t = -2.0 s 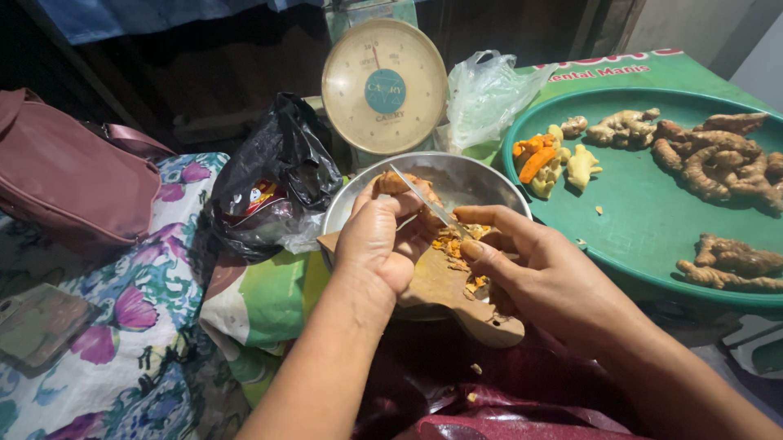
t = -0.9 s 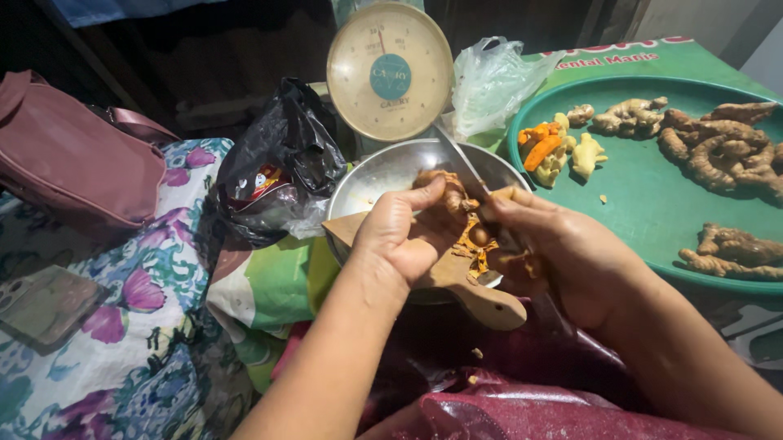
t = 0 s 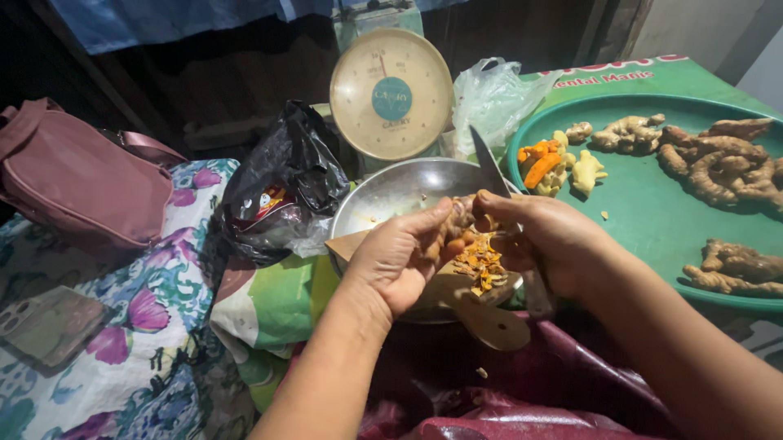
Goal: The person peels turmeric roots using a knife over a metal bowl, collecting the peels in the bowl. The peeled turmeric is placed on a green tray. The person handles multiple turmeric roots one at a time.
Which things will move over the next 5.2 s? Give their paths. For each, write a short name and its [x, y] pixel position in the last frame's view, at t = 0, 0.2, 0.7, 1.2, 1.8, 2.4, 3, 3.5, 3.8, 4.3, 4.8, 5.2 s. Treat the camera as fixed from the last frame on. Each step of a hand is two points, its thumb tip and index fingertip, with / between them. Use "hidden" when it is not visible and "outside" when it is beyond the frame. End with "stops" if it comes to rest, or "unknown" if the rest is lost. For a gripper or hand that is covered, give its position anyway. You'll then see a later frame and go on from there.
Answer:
turmeric root: [458, 214] [431, 195] [369, 188] [358, 209] [383, 191] [448, 210] [434, 200] [435, 189] [411, 173] [414, 171] [421, 173] [431, 183]
kitchen knife: [504, 198] [508, 198] [517, 218] [557, 215] [575, 200] [480, 185] [492, 187] [449, 210] [445, 203] [447, 197] [446, 198] [452, 205]
metal bowl: [428, 232] [428, 232] [428, 232] [445, 234] [460, 223] [453, 223] stops
small wooden cutting board: [438, 284] [438, 284] [438, 284] [431, 273] [447, 259] [454, 262] stops
round green tray: [667, 197] [667, 197] [667, 197] [673, 192] [680, 181] stops
left hand: [444, 206]/[461, 204] [426, 196]/[431, 188] [360, 171]/[367, 174] [357, 195]/[357, 202] [390, 179]/[380, 177] [437, 177]/[444, 183] [416, 170]/[429, 185] [411, 159]/[420, 172] [417, 155]/[417, 159] [418, 162]/[410, 160] [419, 165]/[429, 160] [414, 158]/[429, 162]
right hand: [488, 193]/[482, 215] [484, 196]/[474, 205] [510, 253]/[514, 246] [592, 246]/[574, 226] [562, 226]/[566, 211] [492, 200]/[477, 209] [505, 194]/[480, 199] [461, 230]/[455, 195] [459, 229]/[453, 185] [453, 218]/[445, 193] [452, 215]/[447, 199] [465, 223]/[448, 198]

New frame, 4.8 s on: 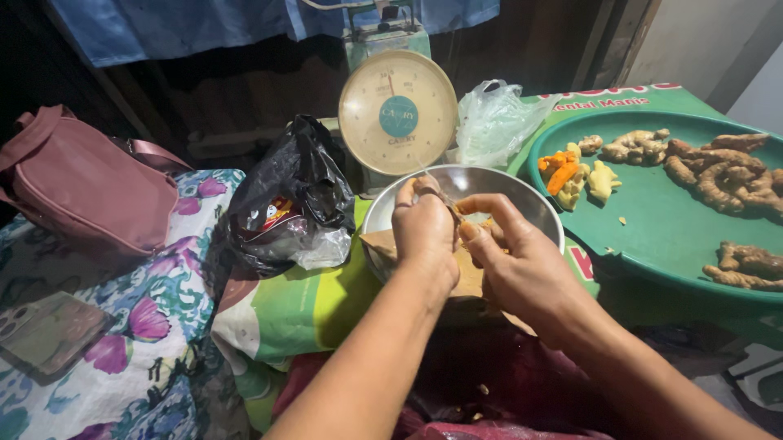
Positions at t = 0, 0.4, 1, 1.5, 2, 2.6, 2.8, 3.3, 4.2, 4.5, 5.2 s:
turmeric root: [428, 188] [438, 198] [443, 211] [450, 217] [460, 216] [450, 208] [448, 207] [451, 208] [448, 211] [445, 202] [442, 199]
kitchen knife: [455, 213] [461, 220] [462, 219] [467, 214] [473, 205] [473, 198] [473, 202] [476, 201] [512, 204] [506, 205] [461, 224]
left hand: [426, 180]/[436, 175] [422, 173]/[436, 177] [430, 175]/[442, 186] [438, 181]/[447, 197] [451, 187]/[457, 200] [444, 177]/[449, 190] [443, 176]/[447, 190] [450, 175]/[450, 193] [436, 188]/[452, 195] [430, 188]/[435, 196] [428, 194]/[439, 193]
right hand: [462, 229]/[456, 214] [475, 237]/[457, 213] [474, 239]/[459, 209] [477, 225]/[462, 215] [478, 209]/[465, 210] [484, 211]/[470, 199] [482, 219]/[465, 195] [484, 214]/[466, 192] [515, 203]/[501, 217] [507, 196]/[496, 199] [466, 246]/[460, 197]

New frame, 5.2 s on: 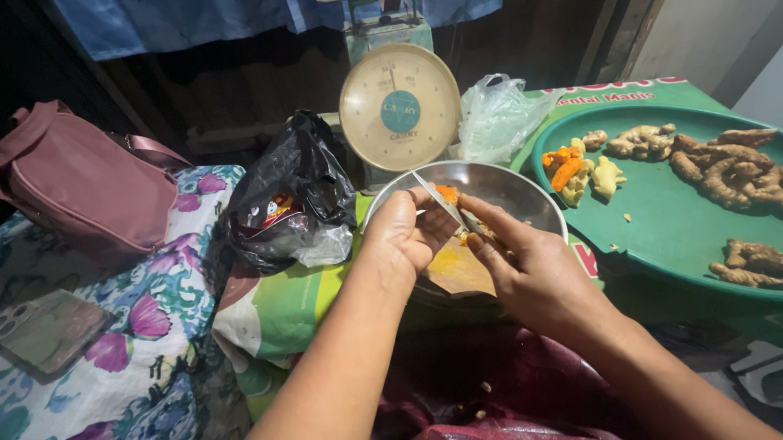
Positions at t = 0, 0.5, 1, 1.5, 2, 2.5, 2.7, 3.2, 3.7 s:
turmeric root: [443, 196] [448, 201] [450, 197] [456, 195] [458, 202] [454, 198] [455, 197] [453, 199] [450, 202]
kitchen knife: [462, 221] [465, 212] [471, 213] [481, 211] [484, 205] [485, 214] [481, 216] [484, 212] [476, 211]
left hand: [429, 191]/[440, 190] [439, 191]/[447, 192] [435, 185]/[443, 186] [447, 183]/[453, 181] [447, 188]/[455, 184] [443, 183]/[451, 181] [444, 182]/[452, 180] [439, 182]/[449, 179] [438, 186]/[449, 179]
right hand: [467, 244]/[462, 194] [469, 226]/[473, 205] [478, 231]/[466, 207] [490, 224]/[471, 201] [493, 219]/[477, 207] [496, 227]/[478, 206] [489, 234]/[478, 209] [497, 224]/[479, 202] [480, 221]/[470, 200]

